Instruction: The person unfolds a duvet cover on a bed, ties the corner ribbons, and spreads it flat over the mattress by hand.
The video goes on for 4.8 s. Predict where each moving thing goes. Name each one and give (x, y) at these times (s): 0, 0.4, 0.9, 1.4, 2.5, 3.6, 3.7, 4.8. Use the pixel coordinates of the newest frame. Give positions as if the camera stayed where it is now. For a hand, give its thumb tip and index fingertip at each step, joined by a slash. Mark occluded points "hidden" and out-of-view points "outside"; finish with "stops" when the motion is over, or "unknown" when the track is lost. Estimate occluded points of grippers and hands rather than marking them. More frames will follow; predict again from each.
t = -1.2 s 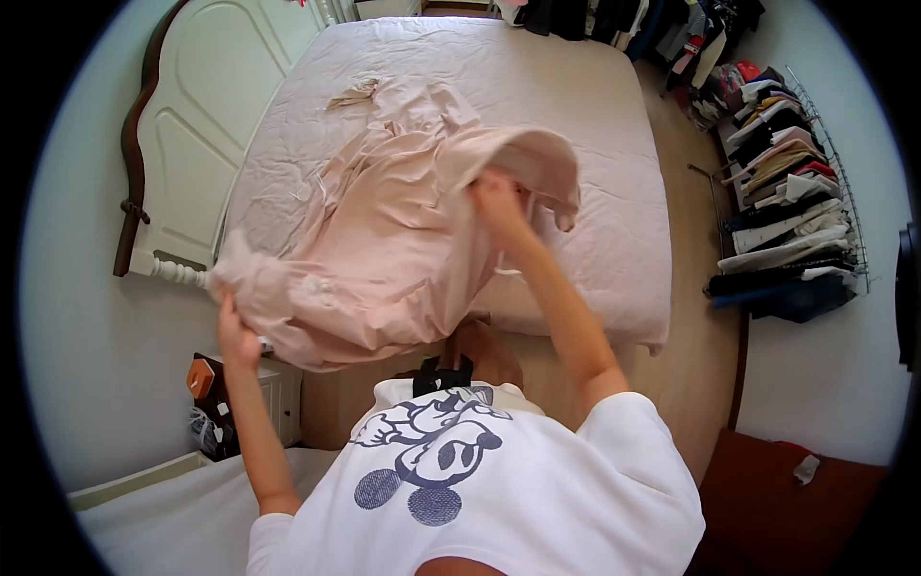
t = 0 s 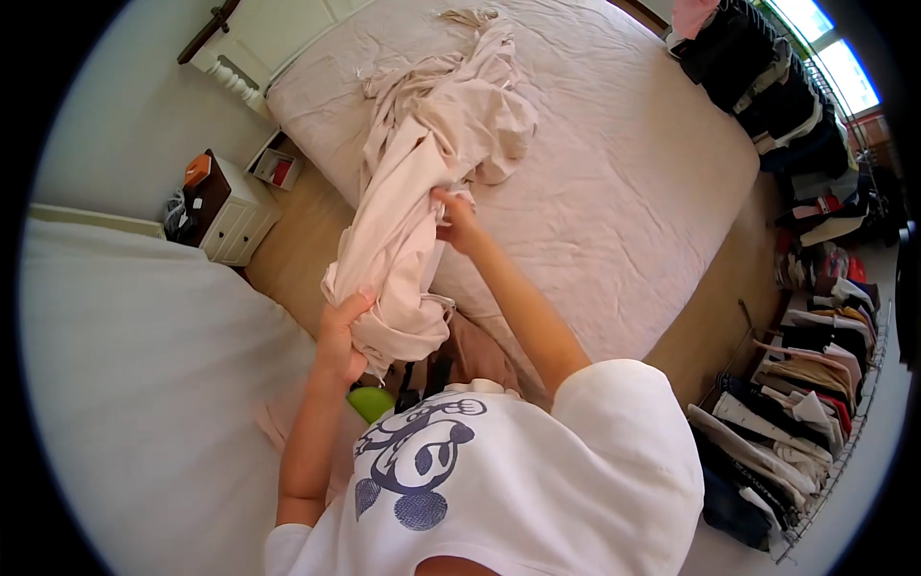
pink duvet cover: (432, 158) (469, 296) (591, 339) (697, 385) (675, 248) (734, 208) (728, 205) (696, 130)
left hand: (368, 293)/(375, 270) (389, 396)/(404, 371) (391, 427)/(384, 409) (510, 435)/(499, 415) (643, 373)/(636, 372) (695, 373)/(682, 370) (699, 373)/(687, 371) (698, 314)/(689, 322)
right hand: (437, 191)/(442, 198) (598, 246)/(609, 254) (736, 379)/(732, 372) (758, 367)/(754, 364) (758, 296)/(751, 299) (794, 221)/(788, 225) (787, 225)/(781, 228) (772, 167)/(767, 170)

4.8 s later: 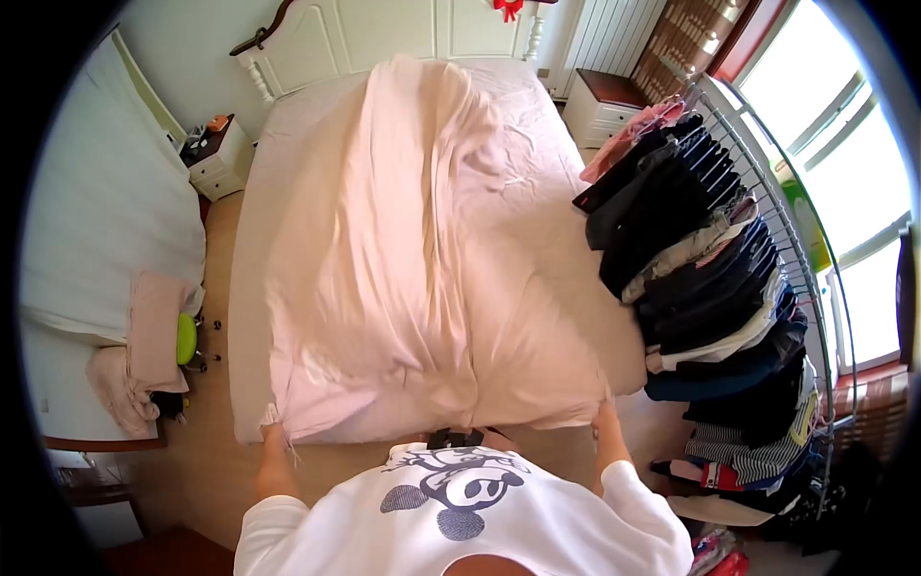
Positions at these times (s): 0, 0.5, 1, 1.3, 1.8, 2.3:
pink duvet cover: (417, 266) (398, 266) (387, 273) (367, 291) (384, 294) (361, 316)
left hand: (279, 414)/(277, 416) (263, 348)/(256, 345) (213, 379)/(209, 385) (426, 342)/(436, 348) (464, 365)/(467, 362) (436, 398)/(431, 361)
right hand: (602, 382)/(595, 385) (557, 338)/(563, 340) (549, 330)/(555, 312) (453, 379)/(444, 361) (497, 362)/(496, 359) (464, 378)/(464, 372)

